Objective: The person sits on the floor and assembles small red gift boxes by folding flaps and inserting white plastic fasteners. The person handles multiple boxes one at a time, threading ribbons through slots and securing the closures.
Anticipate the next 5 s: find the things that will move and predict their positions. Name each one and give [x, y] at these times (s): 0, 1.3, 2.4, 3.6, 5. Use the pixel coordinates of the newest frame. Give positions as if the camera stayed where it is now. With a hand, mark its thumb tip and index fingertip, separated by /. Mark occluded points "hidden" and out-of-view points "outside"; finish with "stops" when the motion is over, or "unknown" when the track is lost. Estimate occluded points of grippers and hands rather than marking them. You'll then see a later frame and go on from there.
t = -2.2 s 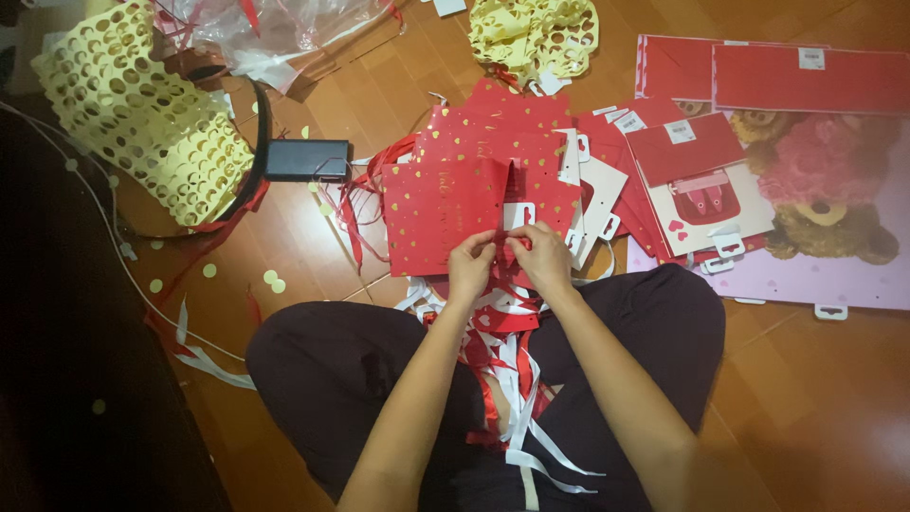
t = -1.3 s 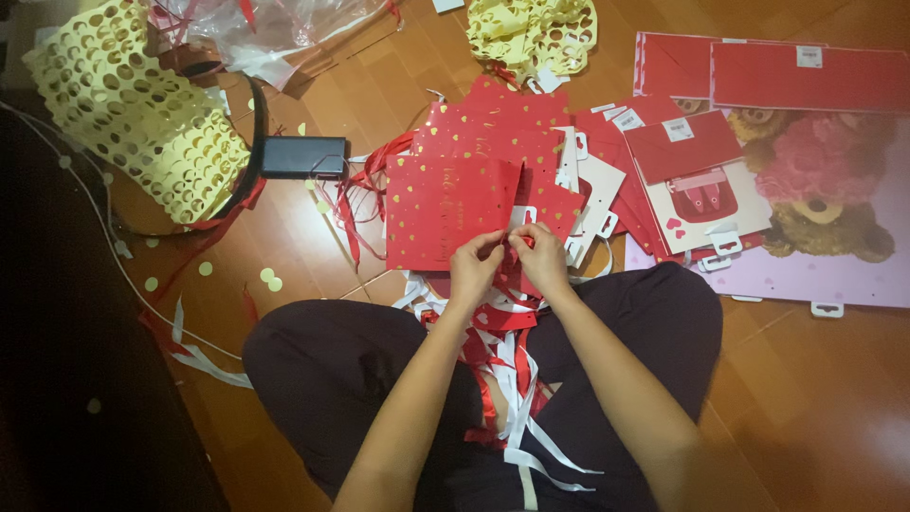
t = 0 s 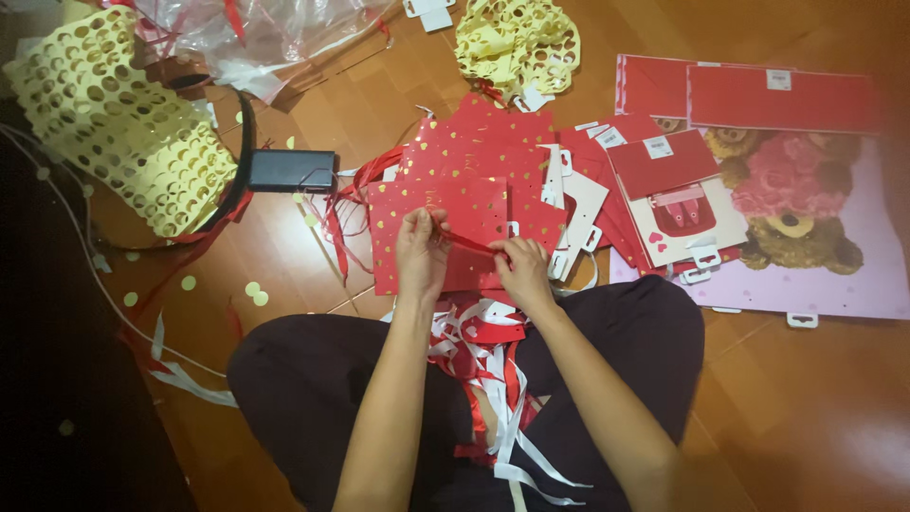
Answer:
red gift bag with gold hearts: [438, 235] [427, 249] [423, 251] [428, 253] [433, 262]
red ribbon: [466, 242] [467, 252] [469, 251] [471, 264] [480, 268]
left hand: [421, 214]/[425, 211] [438, 196]/[445, 204] [451, 206]/[454, 196] [459, 225]/[461, 229] [476, 244]/[480, 242]

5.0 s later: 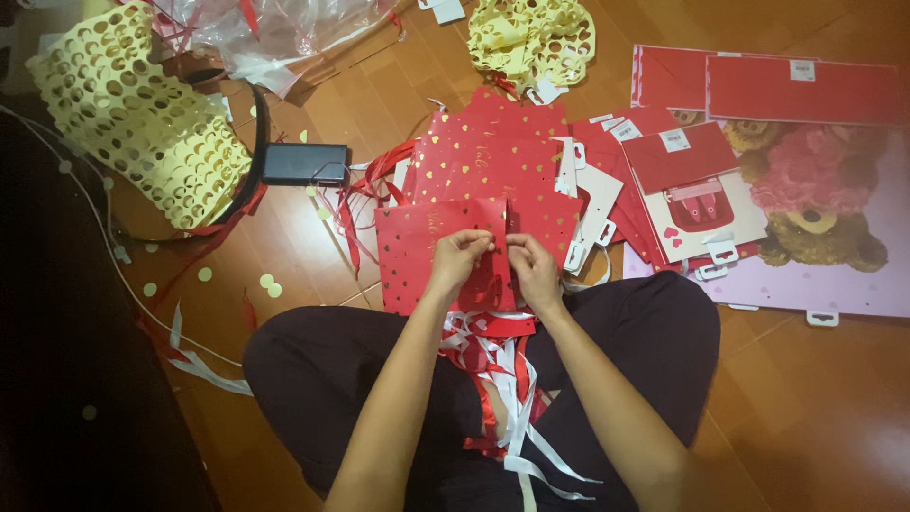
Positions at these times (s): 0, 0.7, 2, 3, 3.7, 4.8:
red gift bag with gold hearts: [444, 256] [448, 263] [449, 265] [444, 261] [456, 245] [453, 220]
red ribbon: [491, 263] [488, 261] [533, 224] [535, 260] hidden hidden
left hand: [487, 239]/[491, 237] [474, 230]/[485, 246] [499, 273]/[488, 276] [508, 266]/[491, 256] [472, 265]/[468, 216] [514, 250]/[494, 226]
right hand: [511, 251]/[508, 239] [517, 251]/[517, 247] [565, 224]/[560, 223] [564, 225]/[557, 226] [525, 263]/[516, 232] [509, 267]/[503, 250]

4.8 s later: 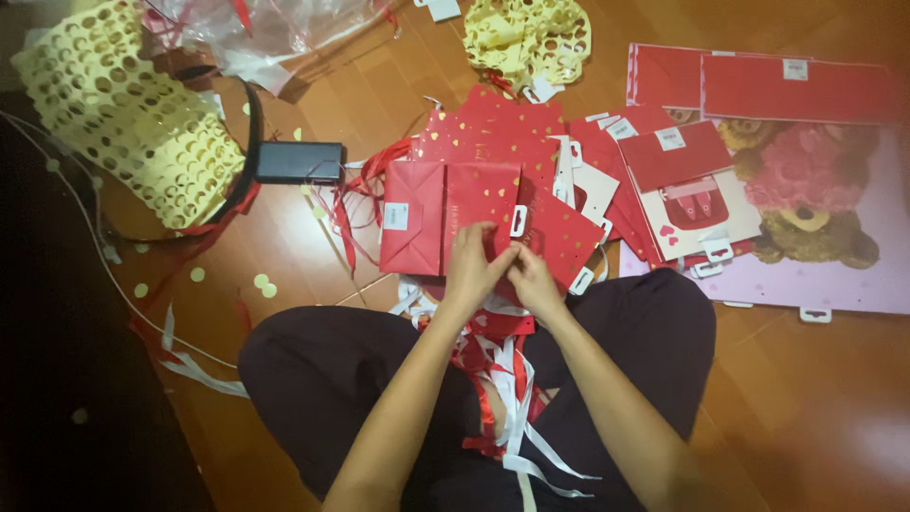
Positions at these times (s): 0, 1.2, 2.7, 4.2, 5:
white ribbon: hidden [460, 318] [487, 268] [462, 244] [484, 232]
left hand: [513, 249]/[492, 225] [475, 229]/[476, 228] [481, 241]/[483, 239] [407, 208]/[413, 205] [439, 205]/[440, 205]
right hand: [507, 266]/[500, 249] [477, 305]/[473, 297] [492, 251]/[496, 245] [518, 255]/[511, 231] [515, 241]/[504, 244]

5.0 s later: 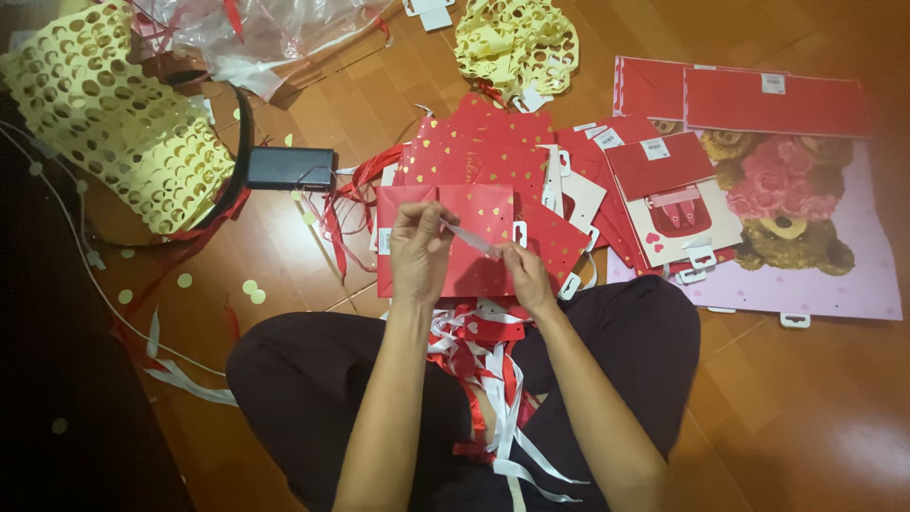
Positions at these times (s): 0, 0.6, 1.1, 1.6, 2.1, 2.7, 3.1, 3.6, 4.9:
red gift bag with gold hearts: [446, 240] [445, 241] [433, 261] [435, 265] [435, 269] [449, 260] [461, 257] [461, 256] [448, 259]
white ribbon: [473, 239] [479, 279] [478, 287] [479, 291] [474, 301] [483, 270] [542, 231] [558, 224] [521, 226]
left hand: [430, 212]/[430, 212] [475, 219]/[477, 214] [480, 239]/[480, 233] [482, 252]/[480, 247] [485, 261]/[484, 255] [449, 229]/[484, 248] [450, 231]/[488, 249] [459, 234]/[486, 249] [499, 275]/[486, 246]
right hand: [505, 248]/[493, 251] [492, 256]/[529, 211] [495, 259]/[500, 230] [502, 258]/[495, 240] [492, 266]/[488, 262] [517, 248]/[514, 240] [588, 231]/[581, 224] [626, 225]/[620, 217] [514, 245]/[497, 234]

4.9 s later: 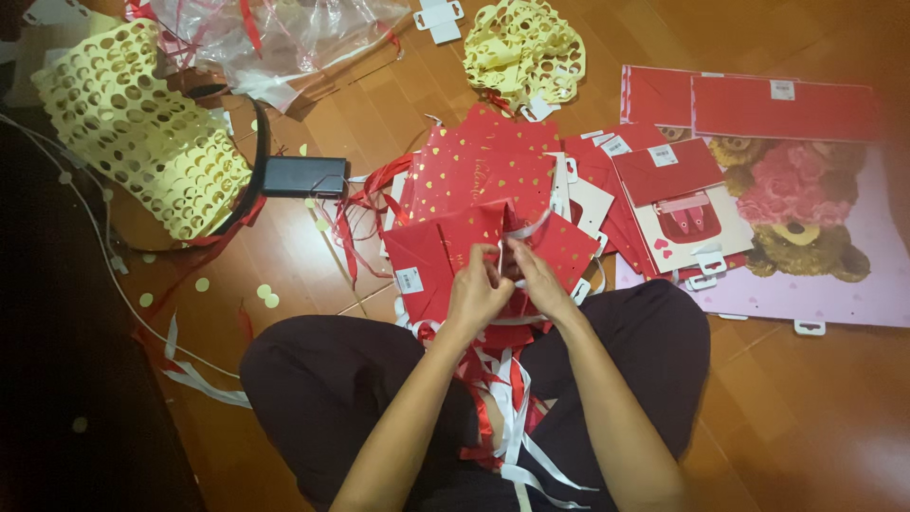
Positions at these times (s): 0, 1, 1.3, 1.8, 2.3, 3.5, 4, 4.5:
red gift bag with gold hearts: [455, 263] [464, 261] [478, 266] [490, 253] [547, 222] [677, 191] stops
red gift bag with gold hearts: [481, 179] [481, 179] [481, 179] [481, 179] [481, 179] [463, 209] stops
white ribbon: [528, 230] [492, 247] [507, 251] [532, 259] [602, 226] [724, 221] stops
left hand: [505, 279]/[492, 250] [481, 291]/[475, 254] [474, 290]/[472, 253] [493, 283]/[490, 245] [532, 289]/[532, 265] [488, 279]/[478, 226] [490, 276]/[497, 245] [512, 252]/[519, 255]
right hand: [520, 250]/[504, 239] [501, 268]/[491, 229] [486, 299]/[472, 271] [522, 273]/[543, 226] [616, 238]/[616, 226] [536, 263]/[536, 253] [558, 244]/[551, 247] [517, 268]/[524, 254]

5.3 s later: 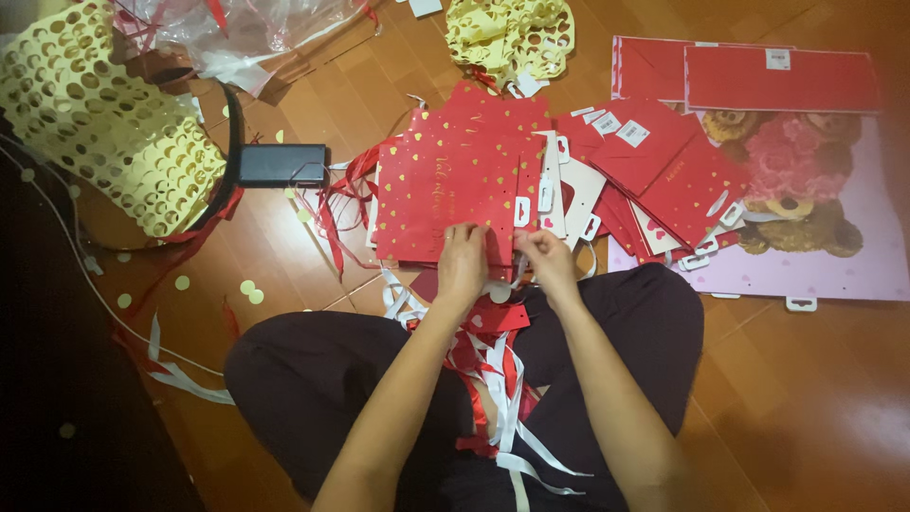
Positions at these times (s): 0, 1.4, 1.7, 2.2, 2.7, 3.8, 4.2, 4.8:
white ribbon: [519, 265] [506, 256] [515, 278] [505, 283] [499, 290] [502, 284] [485, 237] [463, 232]
left hand: [481, 241]/[484, 227] [499, 260]/[502, 236] [501, 296]/[502, 292] [483, 294]/[491, 286] [477, 258]/[489, 234] [491, 249]/[485, 247] [454, 211]/[459, 213] [439, 185]/[443, 174]
right hand: [524, 238]/[523, 242] [507, 249]/[514, 252] [513, 243]/[513, 239] [512, 245]/[514, 240] [509, 249]/[510, 244] [516, 238]/[529, 216] [498, 255]/[498, 250] [500, 249]/[493, 238]

